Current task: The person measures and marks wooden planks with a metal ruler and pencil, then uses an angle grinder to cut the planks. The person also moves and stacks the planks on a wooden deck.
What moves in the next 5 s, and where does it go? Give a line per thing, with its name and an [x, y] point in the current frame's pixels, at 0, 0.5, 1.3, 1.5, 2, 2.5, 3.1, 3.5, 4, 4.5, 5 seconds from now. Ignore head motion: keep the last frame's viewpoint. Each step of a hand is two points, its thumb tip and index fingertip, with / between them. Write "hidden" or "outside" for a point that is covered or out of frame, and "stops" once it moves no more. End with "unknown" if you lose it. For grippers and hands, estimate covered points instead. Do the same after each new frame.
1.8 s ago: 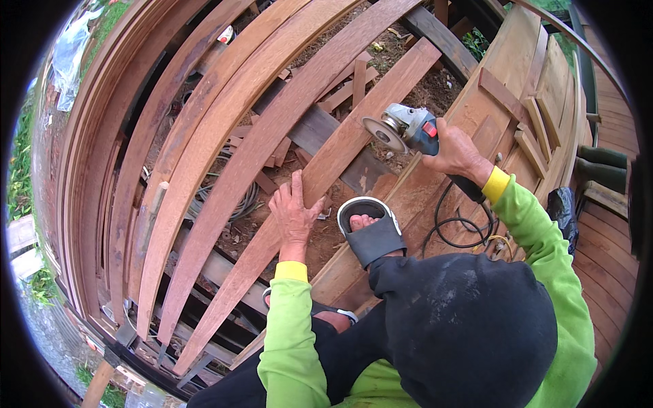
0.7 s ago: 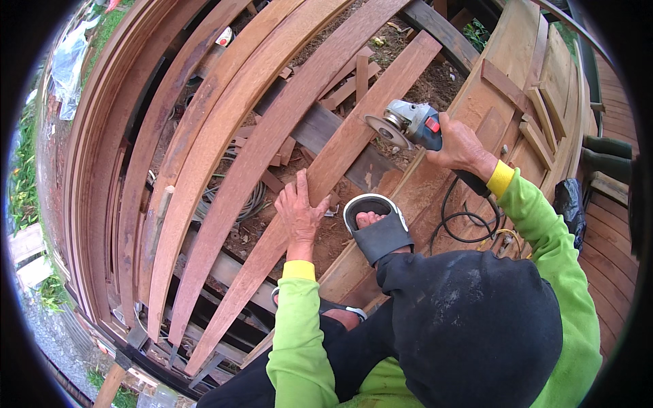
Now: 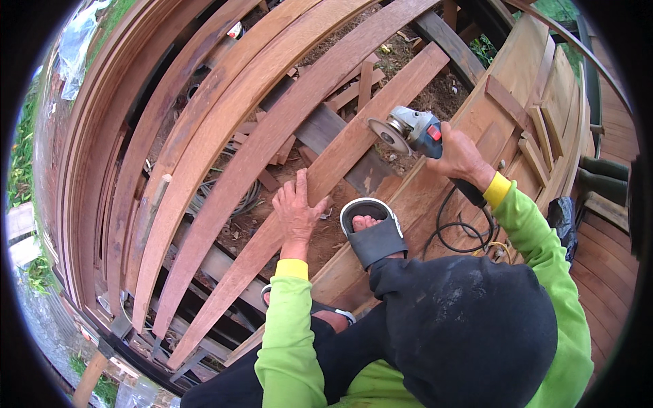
angle grinder: [424, 135] [425, 135] [425, 133] [424, 132] [424, 131] [423, 129] [422, 127] [420, 127] stops
right hand: [433, 158]/[444, 137] [433, 159]/[445, 137] [432, 157]/[444, 136] [432, 156]/[443, 135] [431, 155]/[442, 132] [430, 153]/[442, 131] [429, 152]/[441, 129] [429, 151]/[440, 128] stops

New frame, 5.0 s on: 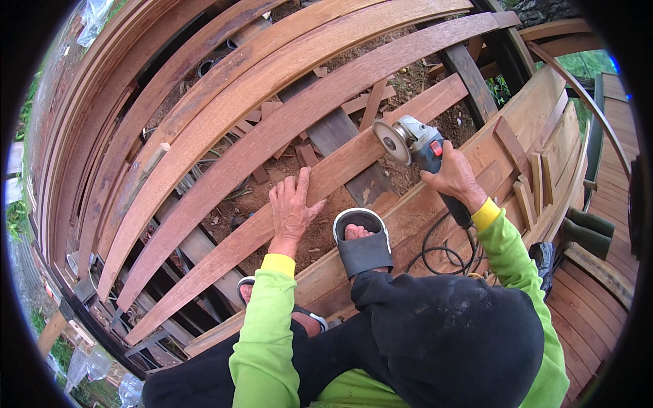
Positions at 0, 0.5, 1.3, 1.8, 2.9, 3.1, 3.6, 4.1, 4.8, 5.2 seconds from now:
angle grinder: [426, 147] [426, 146] [425, 143] [424, 143] [424, 143] [423, 143] [424, 144] [423, 143] [423, 142] [442, 141]
orange-brown wooden plank: [289, 202] [289, 202] [289, 202] [289, 202] [289, 202] [289, 202] [289, 202] [289, 202] [289, 202] [257, 231]

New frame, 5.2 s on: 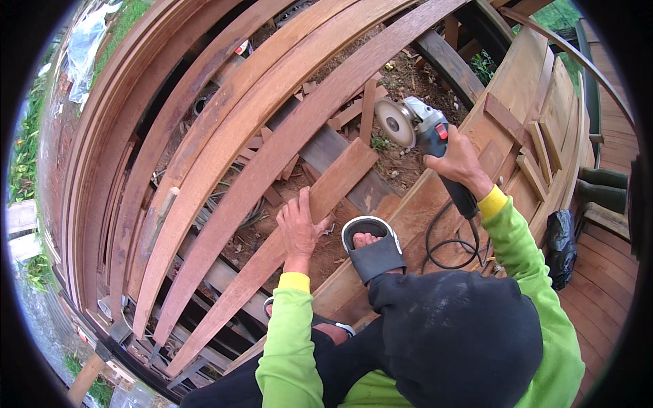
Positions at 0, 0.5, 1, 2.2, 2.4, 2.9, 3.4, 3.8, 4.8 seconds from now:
angle grinder: [432, 134] [448, 126] [448, 105] [442, 112] [445, 118] [450, 131] [466, 133] [476, 132] [473, 123]
orange-brown wooden plank: [273, 253] [256, 273] [240, 298] [269, 314] [294, 288] stops
pinkish-brown wooden plank: [271, 158] [271, 158] [271, 158] [271, 158] [271, 158] [281, 159] [291, 176] [295, 191] [283, 236]
left hand: [325, 220]/[305, 187] [334, 221]/[305, 194] [305, 252]/[274, 229] [318, 277]/[294, 267] [304, 241]/[284, 227] [269, 196]/[244, 172] [255, 242]/[237, 220] [277, 236]/[254, 212] [281, 261]/[262, 245]
right hand: [429, 157]/[446, 139] [443, 146]/[453, 129] [449, 121]/[452, 109] [434, 125]/[440, 116] [441, 132]/[447, 122] [440, 145]/[454, 133] [454, 147]/[465, 137] [464, 147]/[473, 136] [468, 143]/[477, 130]

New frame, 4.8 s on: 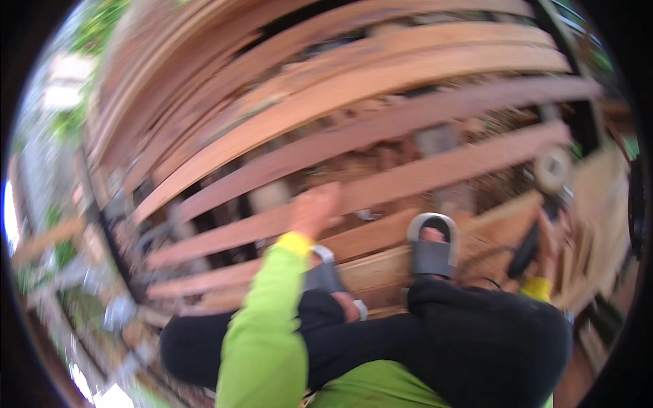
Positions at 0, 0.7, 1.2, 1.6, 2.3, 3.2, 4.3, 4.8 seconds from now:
angle grinder: [551, 196] [538, 200] [526, 191] [519, 191] [510, 195] stops
pinkish-brown wooden plank: [349, 197] [385, 181] [393, 180] [386, 183] stops
left hand: [339, 218]/[331, 194] [313, 223]/[312, 192] [352, 213]/[354, 176] [368, 209]/[367, 170] stops
right hand: [540, 209]/[550, 204] [527, 211]/[538, 208] [515, 206]/[530, 200] [512, 209]/[527, 203] [506, 218]/[522, 208] stops

